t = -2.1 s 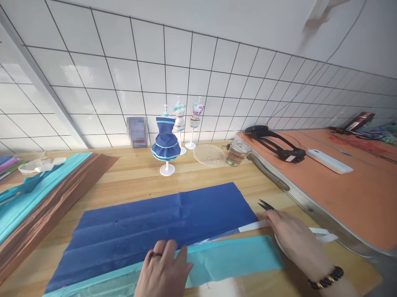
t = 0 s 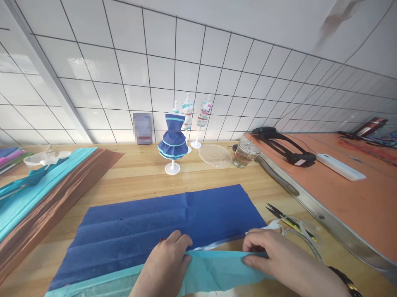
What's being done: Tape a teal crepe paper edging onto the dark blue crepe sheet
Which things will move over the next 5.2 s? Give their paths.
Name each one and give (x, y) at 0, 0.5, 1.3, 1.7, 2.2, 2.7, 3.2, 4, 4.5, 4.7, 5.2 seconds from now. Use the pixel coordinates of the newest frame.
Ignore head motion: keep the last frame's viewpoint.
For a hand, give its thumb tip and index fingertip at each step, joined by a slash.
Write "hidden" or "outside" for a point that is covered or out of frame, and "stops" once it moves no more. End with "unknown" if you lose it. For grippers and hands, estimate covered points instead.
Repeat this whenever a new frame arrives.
teal crepe paper strip: (192, 271) (192, 274) (196, 265) (196, 265) (196, 264) (199, 264) (199, 263) (206, 258) (222, 257) (230, 254) (241, 253)
left hand: (179, 256)/(192, 252) (182, 258)/(195, 252) (184, 249)/(190, 260) (183, 246)/(188, 258) (183, 244)/(188, 256) (187, 247)/(190, 253) (188, 246)/(190, 253) (194, 258)/(196, 255) (216, 280)/(219, 245) (233, 282)/(229, 243) (244, 275)/(238, 237)
right hand: (249, 259)/(254, 265) (245, 274)/(253, 293) (240, 234)/(244, 248) (240, 236)/(245, 246) (241, 236)/(246, 245) (241, 234)/(245, 243) (241, 231)/(247, 240) (241, 232)/(247, 239) (246, 231)/(248, 236) (252, 229)/(251, 235) (268, 224)/(252, 218)

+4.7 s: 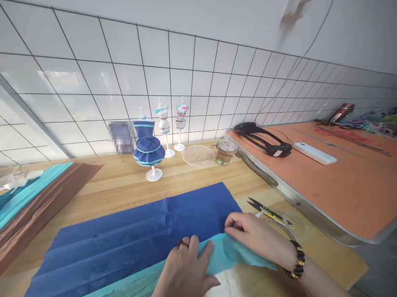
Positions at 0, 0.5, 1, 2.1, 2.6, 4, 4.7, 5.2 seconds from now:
teal crepe paper strip: (210, 256) (220, 253) (216, 255) (219, 256) (223, 253) (232, 251) (231, 253) (196, 257)
white tape backing strip: (259, 215) (259, 215) (259, 215) (272, 205) (279, 207) (278, 210) (285, 187) (285, 187)
left hand: (214, 284)/(210, 244) (223, 275)/(218, 237) (204, 247)/(215, 233) (216, 256)/(219, 236) (218, 248)/(219, 225) (235, 227)/(238, 232) (237, 227)/(239, 231) (230, 246)/(237, 248)
right hand: (228, 227)/(229, 233) (242, 220)/(232, 215) (240, 221)/(233, 211) (247, 212)/(262, 226) (252, 215)/(262, 228) (293, 201)/(291, 206) (254, 221)/(244, 218) (250, 216)/(243, 214)

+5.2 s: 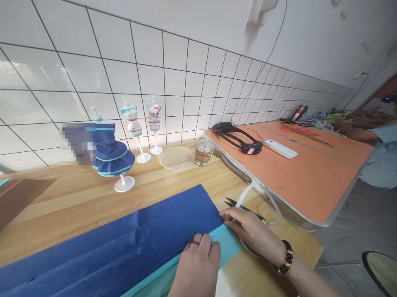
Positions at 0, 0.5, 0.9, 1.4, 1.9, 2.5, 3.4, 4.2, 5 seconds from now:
teal crepe paper strip: (171, 276) (170, 277) (157, 282) (157, 282) (159, 283) (160, 282) (157, 286) (175, 283) (154, 296)
left hand: (208, 255)/(215, 256) (211, 261)/(217, 248) (200, 242)/(208, 232) (204, 249)/(211, 236) (214, 251)/(211, 238) (215, 253)/(212, 239) (213, 255)/(211, 241) (162, 277)/(171, 271) unknown
right hand: (227, 219)/(220, 218) (227, 219)/(221, 218) (232, 220)/(225, 223) (228, 219)/(222, 223) (228, 218)/(221, 223) (235, 248)/(219, 249) (239, 257)/(226, 254) (221, 265)/(210, 261) (215, 239)/(206, 237)

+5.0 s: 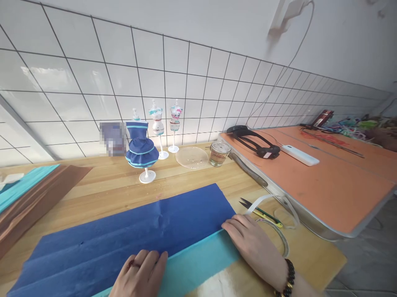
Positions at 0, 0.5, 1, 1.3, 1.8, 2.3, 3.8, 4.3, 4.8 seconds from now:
teal crepe paper strip: (177, 271) (185, 266) (189, 266) stops
right hand: (232, 230)/(222, 229) (220, 228)/(218, 233) (217, 229)/(218, 234) (220, 229)/(219, 235) (224, 232)/(219, 236) (224, 234)/(218, 234) (255, 235)/(231, 226) (256, 232)/(236, 225) (251, 241)/(229, 228)

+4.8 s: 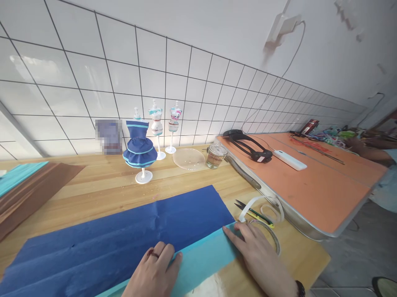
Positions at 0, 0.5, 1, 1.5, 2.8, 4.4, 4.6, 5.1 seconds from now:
teal crepe paper strip: (185, 266) (181, 269) (159, 286) outside outside outside outside outside
left hand: (168, 270)/(178, 263) (162, 272)/(176, 262) (131, 292)/(149, 277) outside/(133, 293) outside outside outside outside
right hand: (246, 241)/(225, 229) (247, 236)/(231, 223) (204, 255)/(188, 244) (171, 278)/(160, 267) (156, 294)/(144, 275) outside outside outside

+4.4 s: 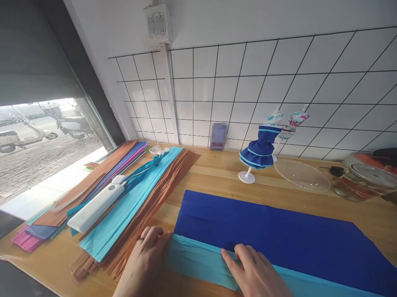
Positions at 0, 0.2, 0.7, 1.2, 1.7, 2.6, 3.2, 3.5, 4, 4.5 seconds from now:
teal crepe paper strip: (276, 282) (269, 277) (254, 266) (254, 266) (259, 268) (259, 267) (192, 271) (190, 272) stops
left hand: (163, 242)/(172, 237) (163, 243)/(174, 234) (168, 248)/(177, 243) (168, 248)/(176, 243) (168, 248)/(177, 245) (168, 247)/(176, 244) (169, 248)/(174, 247) (170, 246)/(174, 246) (170, 248)/(174, 247) (171, 247)/(173, 249)
right hand: (229, 280)/(222, 252) (221, 256)/(203, 245) (192, 232)/(185, 241) (193, 229)/(187, 237) (189, 234)/(184, 242) (189, 234)/(185, 241) (190, 233)/(186, 240) (192, 233)/(186, 241) (187, 233)/(183, 240) (188, 233)/(184, 240)

